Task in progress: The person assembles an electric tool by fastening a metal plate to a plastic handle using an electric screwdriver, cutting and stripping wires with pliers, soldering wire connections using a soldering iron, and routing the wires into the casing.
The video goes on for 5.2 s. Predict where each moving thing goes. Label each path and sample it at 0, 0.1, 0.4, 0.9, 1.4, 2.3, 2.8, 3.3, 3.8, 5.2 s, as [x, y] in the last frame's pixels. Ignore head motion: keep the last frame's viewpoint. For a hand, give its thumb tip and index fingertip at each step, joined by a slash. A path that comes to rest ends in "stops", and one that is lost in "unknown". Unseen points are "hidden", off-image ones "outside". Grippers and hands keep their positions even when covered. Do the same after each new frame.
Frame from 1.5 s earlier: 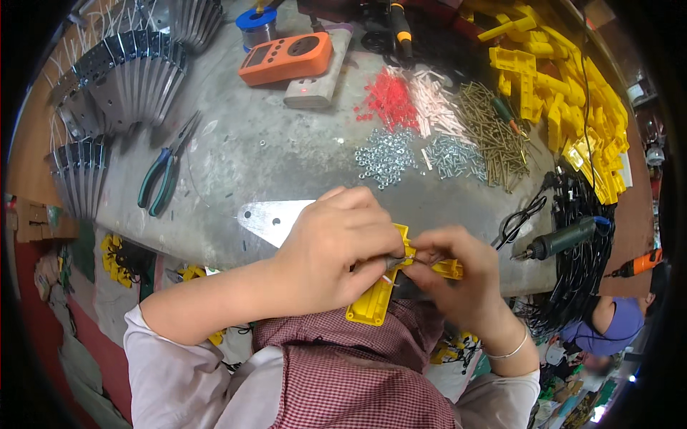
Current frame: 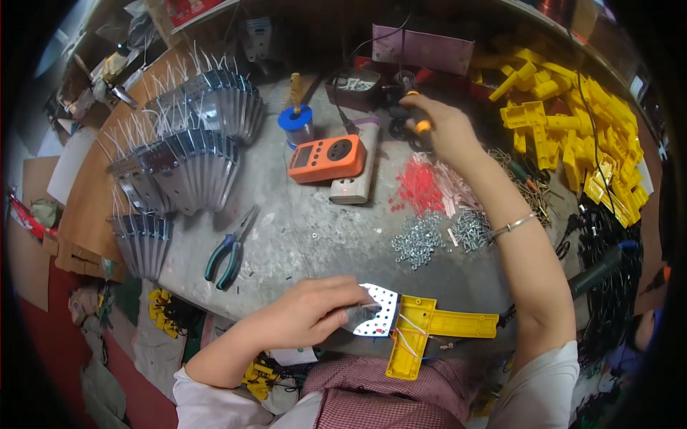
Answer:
black and orange soldering iron: [420, 118] [453, 116] [558, 259] [525, 319] [528, 310] [538, 306] [525, 327] [524, 326] [535, 309] [419, 108]
left hand: [344, 318]/[365, 305] [339, 336]/[362, 327] [325, 370]/[349, 363] [391, 327]/[415, 321] [400, 327]/[418, 317] [355, 326]/[393, 309] [375, 334]/[409, 320] [383, 339]/[411, 324] [354, 310]/[367, 287] [392, 335]/[406, 328]
right hand: [415, 121]/[407, 101] [438, 116]/[438, 97] [595, 214]/[591, 200] [574, 269]/[559, 260] [571, 265]/[560, 257] [580, 264]/[569, 258] [566, 287]/[557, 276] [563, 289]/[554, 278] [574, 275]/[563, 267] [442, 346]/[450, 337]

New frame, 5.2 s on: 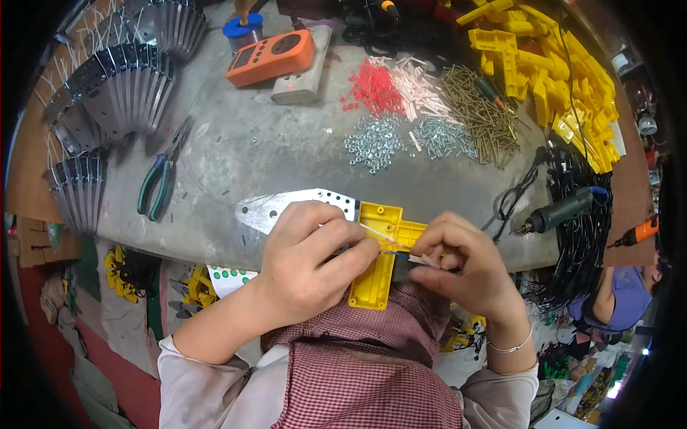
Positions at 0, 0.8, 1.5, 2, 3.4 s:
yellow plastic handle with metal plate: [376, 231] [377, 235] [380, 234] [378, 260] [378, 239]
green-handled screwdriver: [491, 92] [491, 92] [491, 92] [491, 92] [516, 211]
left hand: [355, 256]/[373, 244] [359, 243]/[374, 221] [370, 250]/[385, 233] [370, 256]/[381, 246] [367, 247]/[371, 234]
right hand: [415, 269]/[425, 258] [394, 267]/[400, 258] [411, 243]/[422, 244] [391, 287]/[403, 273] [548, 162]/[490, 229]

